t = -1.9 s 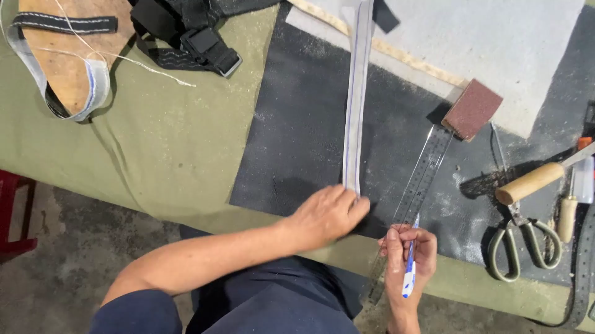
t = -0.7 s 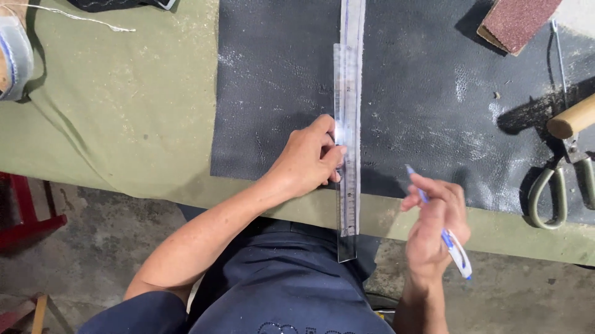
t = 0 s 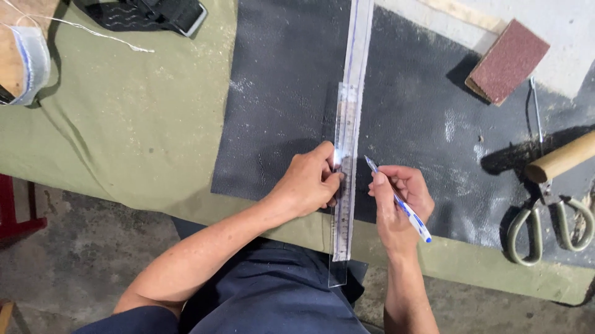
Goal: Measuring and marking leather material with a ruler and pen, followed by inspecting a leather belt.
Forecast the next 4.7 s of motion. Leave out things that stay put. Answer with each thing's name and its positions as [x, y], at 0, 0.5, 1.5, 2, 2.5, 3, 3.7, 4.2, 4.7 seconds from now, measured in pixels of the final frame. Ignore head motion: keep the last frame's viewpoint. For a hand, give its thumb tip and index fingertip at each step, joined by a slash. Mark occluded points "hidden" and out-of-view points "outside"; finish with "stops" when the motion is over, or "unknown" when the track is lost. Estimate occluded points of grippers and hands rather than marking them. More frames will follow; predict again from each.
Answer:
blue and white pen: [400, 200] [387, 159] [375, 194] [384, 229] [382, 191] [368, 209] [373, 190] [395, 249] [380, 233]
left hand: [341, 177]/[337, 173] [338, 173]/[336, 169] [336, 171]/[334, 169] [335, 171]/[332, 169] [336, 173]/[333, 170] [336, 170]/[333, 168] [337, 173]/[336, 170] [336, 180]/[325, 178] [339, 180]/[335, 176]
right hand: [380, 174]/[382, 171] [366, 131]/[370, 129] [362, 161]/[360, 163] [364, 199]/[362, 204] [368, 161]/[369, 160] [358, 173]/[356, 175] [361, 156]/[360, 163] [371, 220]/[373, 224] [365, 198]/[362, 200]

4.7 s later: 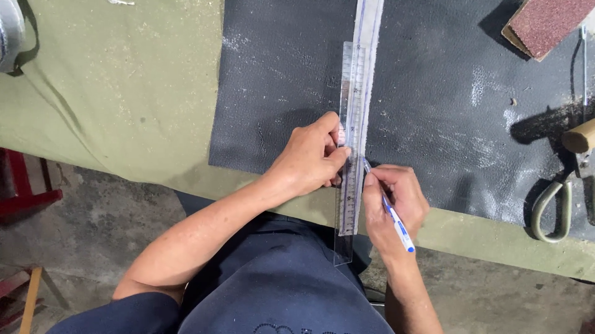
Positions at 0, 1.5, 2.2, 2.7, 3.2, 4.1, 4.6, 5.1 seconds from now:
leather strip with grey lined back: [359, 100] [360, 89] [347, 105] [348, 96] stops
clear plastic ruler: [349, 153] [300, 146] [294, 147] [335, 140] stops
blue and white pen: [390, 209] [377, 223] [357, 263] [407, 255] [403, 209] [377, 149] [377, 143] [382, 140]
left hand: [347, 152]/[342, 147] [300, 142]/[286, 141] [294, 137]/[281, 137] [334, 134]/[322, 132] [338, 133]/[324, 134] [336, 132]/[332, 129] stops
right hand: [375, 171]/[372, 173] [351, 201]/[368, 199] [331, 244]/[344, 257] [400, 248]/[384, 211] [387, 184]/[386, 173] [365, 117]/[367, 117] [363, 108]/[364, 108] [366, 107]/[366, 108]

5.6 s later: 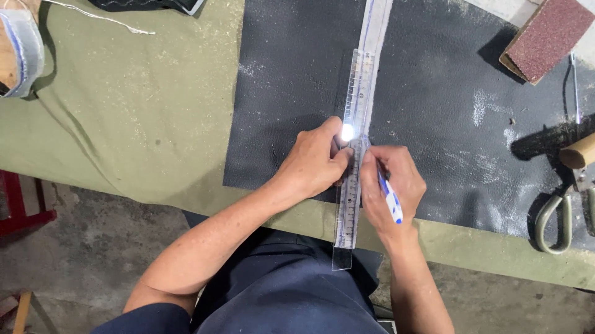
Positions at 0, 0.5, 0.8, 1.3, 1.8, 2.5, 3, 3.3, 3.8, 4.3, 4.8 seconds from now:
leather strip with grey lined back: [361, 118] [361, 118] [361, 118] [361, 118] [359, 119] [355, 151] [352, 177] stops
clear plastic ruler: [351, 158] [350, 159] [350, 157] [348, 157] [298, 162] [304, 163] [348, 165] stops
blue and white pen: [384, 184] [381, 183] [383, 228] [406, 252] [366, 240] [362, 273] [363, 289] [362, 287] [421, 278] [428, 121] [421, 111]
left hand: [346, 151]/[342, 147] [347, 152]/[342, 147] [345, 151]/[341, 148] [348, 154]/[338, 151] [297, 155]/[287, 157] [302, 150]/[291, 150] [347, 149]/[339, 150] [348, 148]/[343, 147] [350, 148]/[343, 148] [348, 148]/[343, 145] [350, 148]/[347, 146]
right hand: [373, 152]/[370, 154] [370, 149]/[367, 151] [367, 193]/[365, 195] [380, 228]/[376, 231] [345, 217]/[357, 224] [340, 250]/[353, 261] [342, 272]/[351, 281] [344, 272]/[351, 277] [400, 271]/[391, 254] [412, 94]/[404, 91] [402, 83]/[398, 81]

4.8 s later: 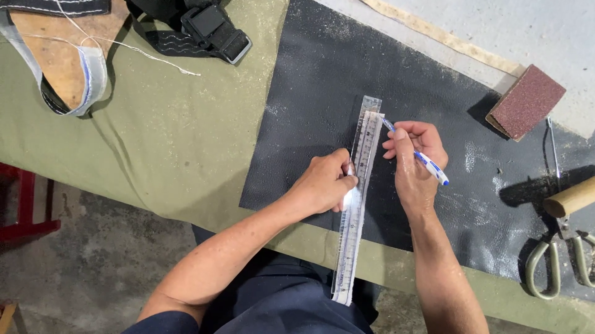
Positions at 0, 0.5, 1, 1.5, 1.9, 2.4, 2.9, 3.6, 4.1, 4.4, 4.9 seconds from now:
blue and white pen: [416, 153] [415, 157] [411, 156] [414, 157] [412, 165] [401, 175] [417, 207] [402, 187] [389, 198] [386, 192] [407, 237]
right hand: [401, 129]/[398, 127] [395, 133]/[392, 134] [393, 129]/[389, 130] [397, 131]/[391, 134] [396, 142]/[390, 143] [391, 149]/[386, 151] [402, 185]/[397, 183] [388, 160]/[385, 162] [383, 168]/[378, 167] [382, 160]/[376, 163] [391, 209]/[388, 209]

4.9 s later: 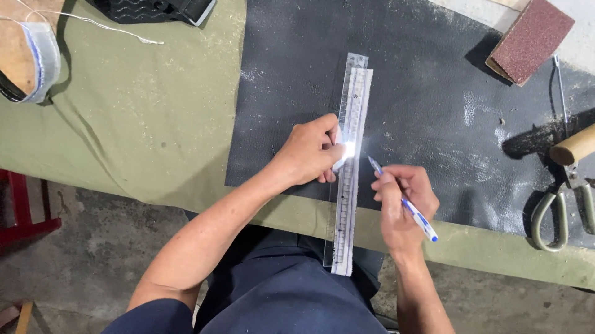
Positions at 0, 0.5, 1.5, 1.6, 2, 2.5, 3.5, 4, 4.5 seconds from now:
clear plastic ruler: [344, 160] [346, 160] [346, 156] [347, 156] [345, 154] [346, 153] [294, 160] [261, 129] [261, 129]
blue and white pen: [404, 200] [387, 169] [395, 202] [391, 195] [378, 196] [371, 195] [418, 245] [396, 217] [383, 214]
left hand: [341, 151]/[338, 148] [346, 147]/[342, 149] [341, 150]/[339, 148] [342, 149]/[339, 148] [339, 146]/[337, 146] [339, 146]/[337, 145] [293, 142]/[288, 146] [348, 221]/[351, 219] unknown
right hand: [386, 173]/[382, 173] [374, 143]/[373, 144] [384, 173]/[378, 176] [380, 164]/[373, 167] [372, 162]/[365, 165] [364, 161]/[357, 168] [403, 220]/[387, 224] [387, 200]/[387, 190] [356, 201]/[376, 191]

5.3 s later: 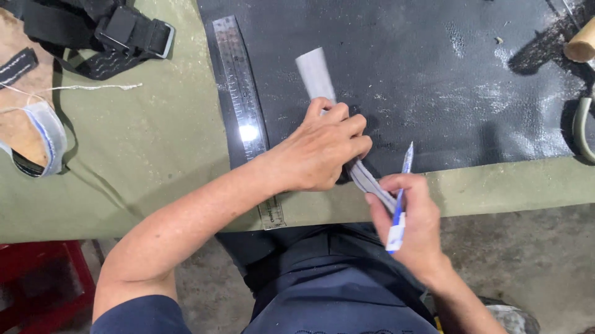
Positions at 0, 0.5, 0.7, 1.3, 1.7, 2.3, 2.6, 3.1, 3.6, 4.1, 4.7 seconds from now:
leather strip with grey lined back: [353, 165] [393, 152] [394, 132] [386, 108] [374, 118] [375, 134] [376, 132] [389, 121] [377, 120] [376, 118] [374, 122]
blue and white pen: [402, 199] [545, 160] [549, 139] [544, 155] [542, 164] [572, 165] outside [580, 186] [552, 134] [515, 64] [518, 72]
left hand: [343, 154]/[353, 157] [322, 118]/[304, 130] [312, 103]/[294, 111] [252, 78]/[264, 86] [227, 91]/[246, 91] [227, 114]/[234, 110] [224, 118]/[225, 113] [239, 77]/[251, 75] [238, 74]/[240, 52] [238, 77]/[233, 53] [227, 83]/[216, 60]
right hand: [373, 198]/[388, 188] [481, 160]/[513, 144] [501, 127]/[528, 127] [510, 135]/[526, 134] [540, 150]/[527, 143] [553, 143]/[549, 137] [569, 145]/[572, 142] [551, 159]/[559, 160] [524, 125]/[541, 113] [508, 74]/[522, 89] [381, 121]/[390, 100]

